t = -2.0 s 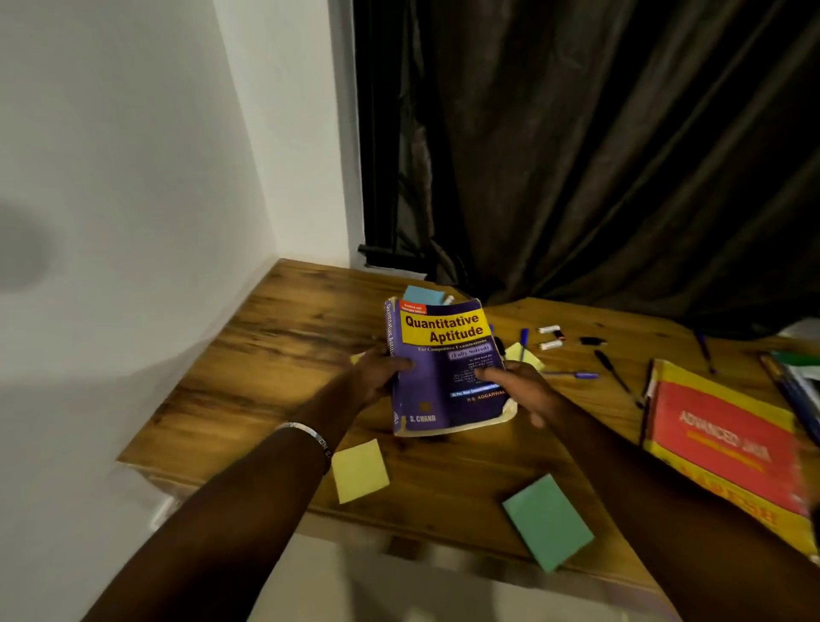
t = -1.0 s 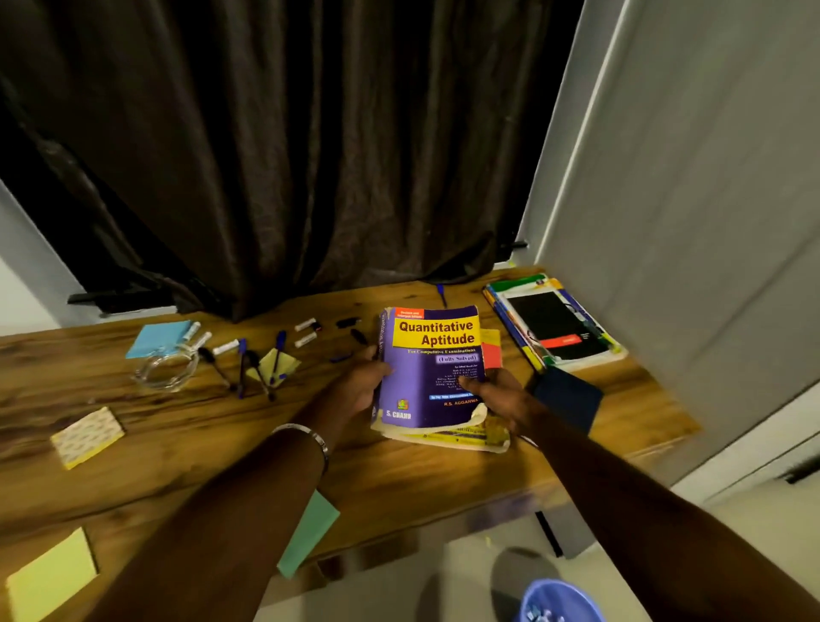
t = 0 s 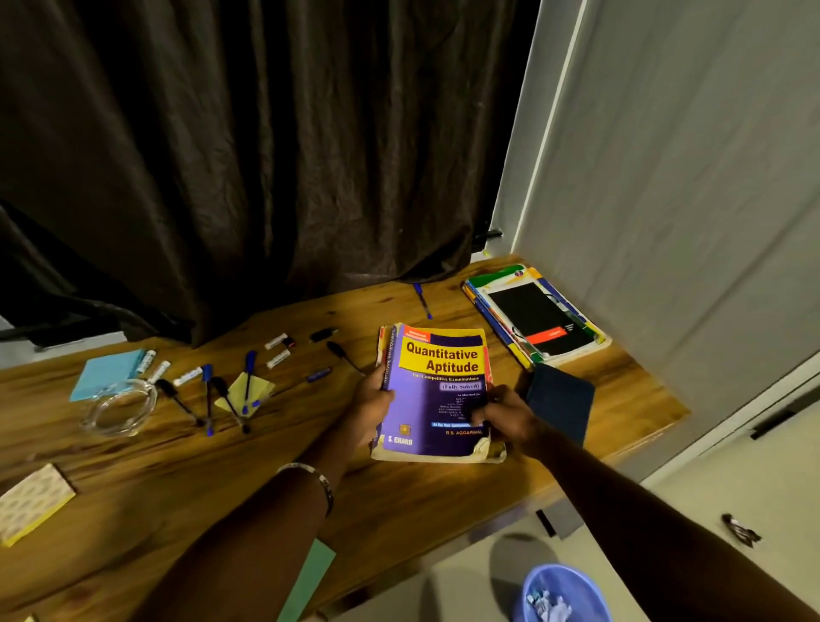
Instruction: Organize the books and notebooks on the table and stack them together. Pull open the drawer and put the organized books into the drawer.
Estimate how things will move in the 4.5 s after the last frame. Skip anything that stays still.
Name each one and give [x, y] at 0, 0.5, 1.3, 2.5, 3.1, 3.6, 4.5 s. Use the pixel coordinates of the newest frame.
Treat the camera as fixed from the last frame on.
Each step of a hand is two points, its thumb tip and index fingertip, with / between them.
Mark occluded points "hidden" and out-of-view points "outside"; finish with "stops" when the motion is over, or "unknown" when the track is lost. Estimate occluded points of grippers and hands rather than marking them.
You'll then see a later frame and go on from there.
purple Quantitative Aptitude book: [436, 394] [431, 393] [435, 394] [435, 394] [436, 398] [434, 399] [451, 403]
small dark blue book: [559, 404] [559, 404] [555, 412] [476, 370] [419, 396] stops
left hand: [390, 398]/[399, 372] [386, 391]/[384, 368] [556, 394]/[539, 392] [465, 359]/[454, 360] [388, 393]/[388, 379] [398, 385]/[393, 363] [462, 498]/[479, 514]
right hand: [471, 423]/[465, 403] [470, 403]/[474, 393] [581, 404]/[590, 418] [507, 355]/[505, 363] [450, 382]/[448, 386] [452, 391]/[451, 392] [526, 500]/[527, 507]

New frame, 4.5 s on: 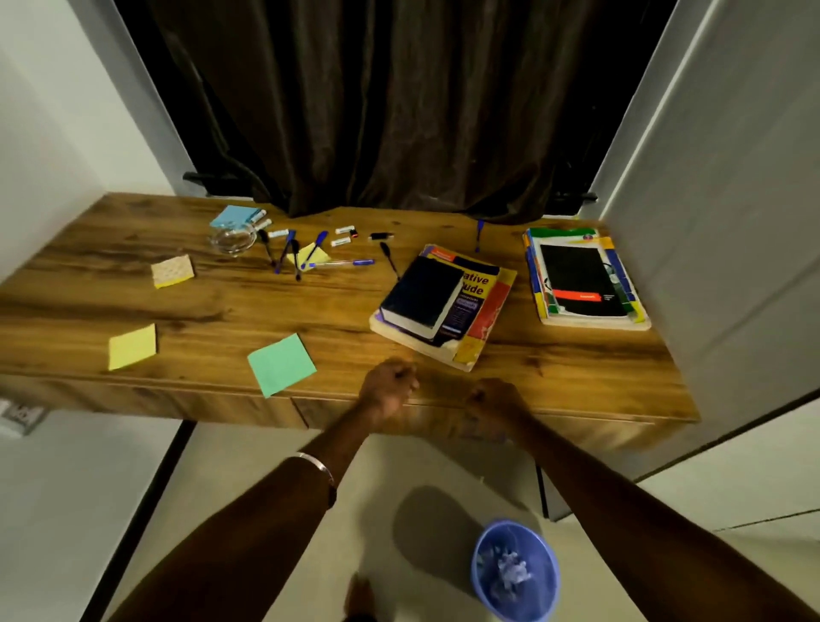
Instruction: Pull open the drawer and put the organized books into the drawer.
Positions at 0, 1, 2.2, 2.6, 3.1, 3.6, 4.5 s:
wooden drawer: [442, 421] [465, 429] [471, 463] [472, 483] [471, 504] [470, 499] [460, 488]
left hand: [412, 369]/[419, 385] [375, 429]/[406, 424] [369, 510]/[400, 498] [366, 579]/[392, 567] outside outside [403, 571]/[406, 577]
right hand: [468, 399]/[468, 407] [515, 428]/[484, 418] [514, 518]/[499, 513] [537, 587]/[494, 573] outside outside [527, 621]/[527, 600]

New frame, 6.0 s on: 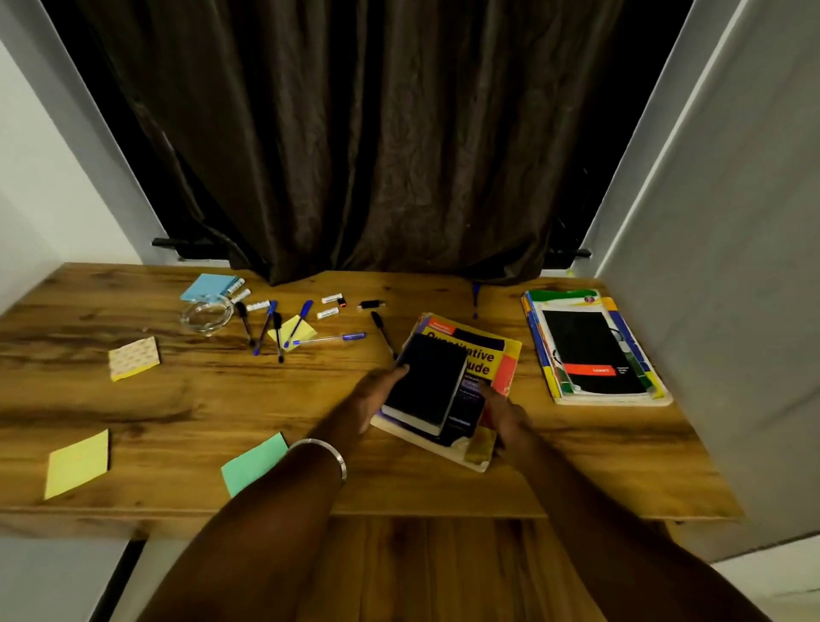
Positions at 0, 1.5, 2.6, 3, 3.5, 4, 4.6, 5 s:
purple Quantitative Aptitude book: [451, 391] [450, 443] outside outside outside [345, 616] stops
red and yellow Advanced Java book: [502, 382] [515, 430] outside outside outside outside stops
small dark blue book: [427, 381] [435, 464] outside outside outside outside stops
left hand: [409, 368]/[406, 371] [422, 462]/[412, 455] outside outside outside outside [506, 551]/[484, 526] [581, 438]/[552, 431]
right hand: [479, 383]/[480, 400] [463, 468]/[485, 448] outside outside outside outside [558, 562]/[567, 531] [656, 461]/[656, 442]

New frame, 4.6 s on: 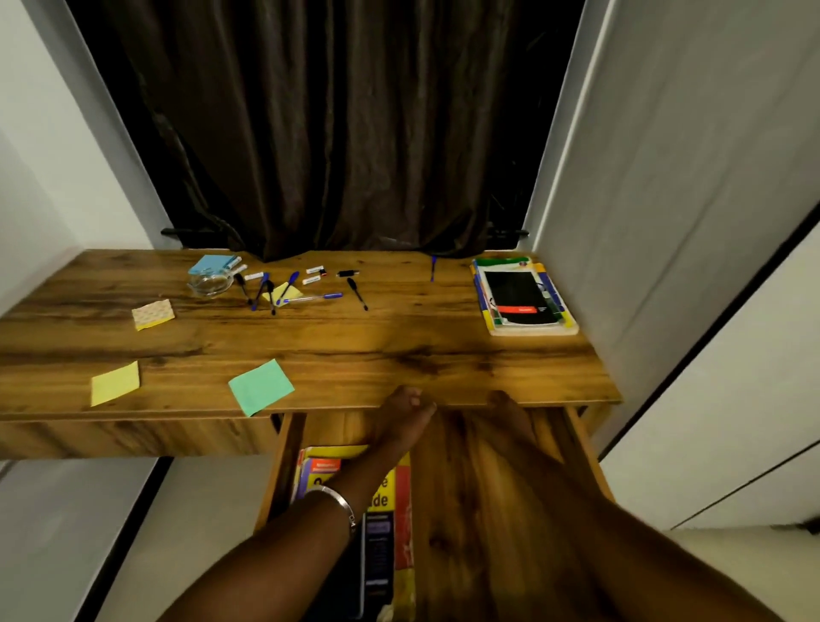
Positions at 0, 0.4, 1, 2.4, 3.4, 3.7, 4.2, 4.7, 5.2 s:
stack of notebooks with black top cover: [521, 295] [521, 295] [519, 294] [517, 320] [528, 452] [533, 501] [542, 528] [538, 526] [533, 524]
left hand: [433, 404]/[421, 395] [490, 336]/[474, 338] [507, 300]/[493, 309] [507, 343]/[480, 337] [508, 515]/[471, 480] [512, 567]/[471, 521] [527, 581]/[476, 547] [529, 571]/[492, 547] [524, 593]/[504, 565]
right hand: [469, 409]/[479, 397] [541, 347]/[545, 339] [547, 305]/[564, 301] [548, 339]/[556, 332] [579, 512]/[592, 475] [582, 571]/[590, 517] [589, 579]/[591, 549] [580, 558]/[583, 523] [585, 578]/[582, 556]

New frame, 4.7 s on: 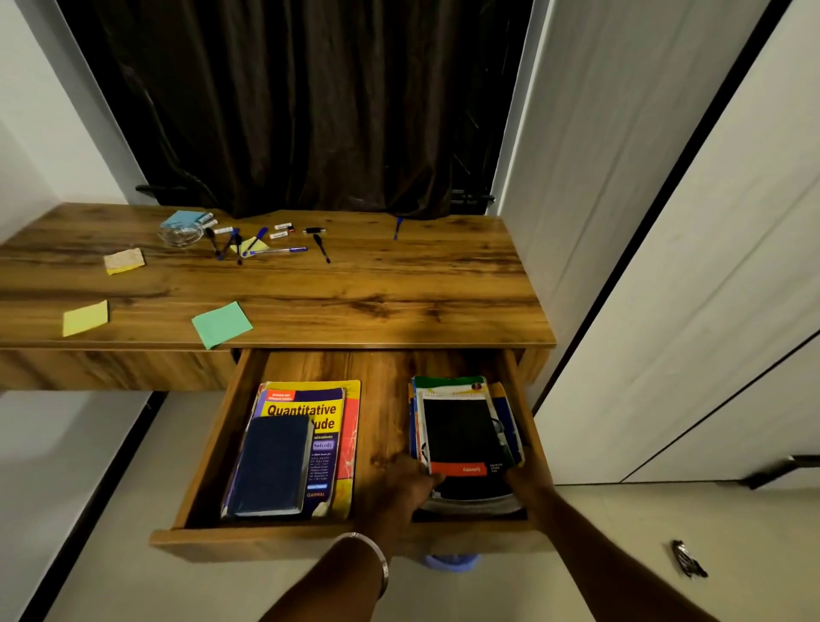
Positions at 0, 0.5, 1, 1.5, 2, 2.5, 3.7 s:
wooden drawer: [374, 446] [374, 446] [374, 446] [374, 446] [383, 421] [386, 388] [413, 386]
left hand: [448, 474]/[422, 459] [443, 491]/[431, 473] [417, 485]/[413, 461] [372, 508]/[368, 522] [357, 517]/[356, 513] [361, 429]/[361, 433] [363, 352]/[370, 349]
right hand: [493, 463]/[500, 436] [497, 480]/[497, 464] [481, 477]/[474, 482] [477, 539]/[477, 542] [452, 549]/[451, 549] [440, 462]/[447, 463] [435, 372]/[441, 370]

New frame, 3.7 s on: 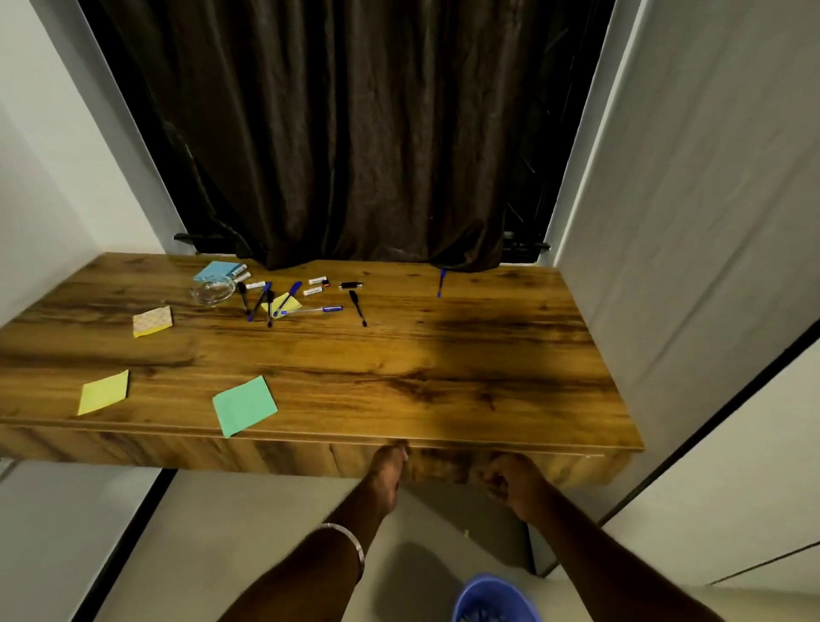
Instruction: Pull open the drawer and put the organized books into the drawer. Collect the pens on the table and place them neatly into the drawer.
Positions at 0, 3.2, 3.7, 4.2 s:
blue-capped pen: [441, 282] hidden hidden [280, 312]
black pen: [357, 308] [357, 308] [357, 308] [290, 319]
right hand: [490, 482]/[499, 482] [354, 288]/[356, 288] [330, 299]/[334, 308] [316, 305]/[318, 310]

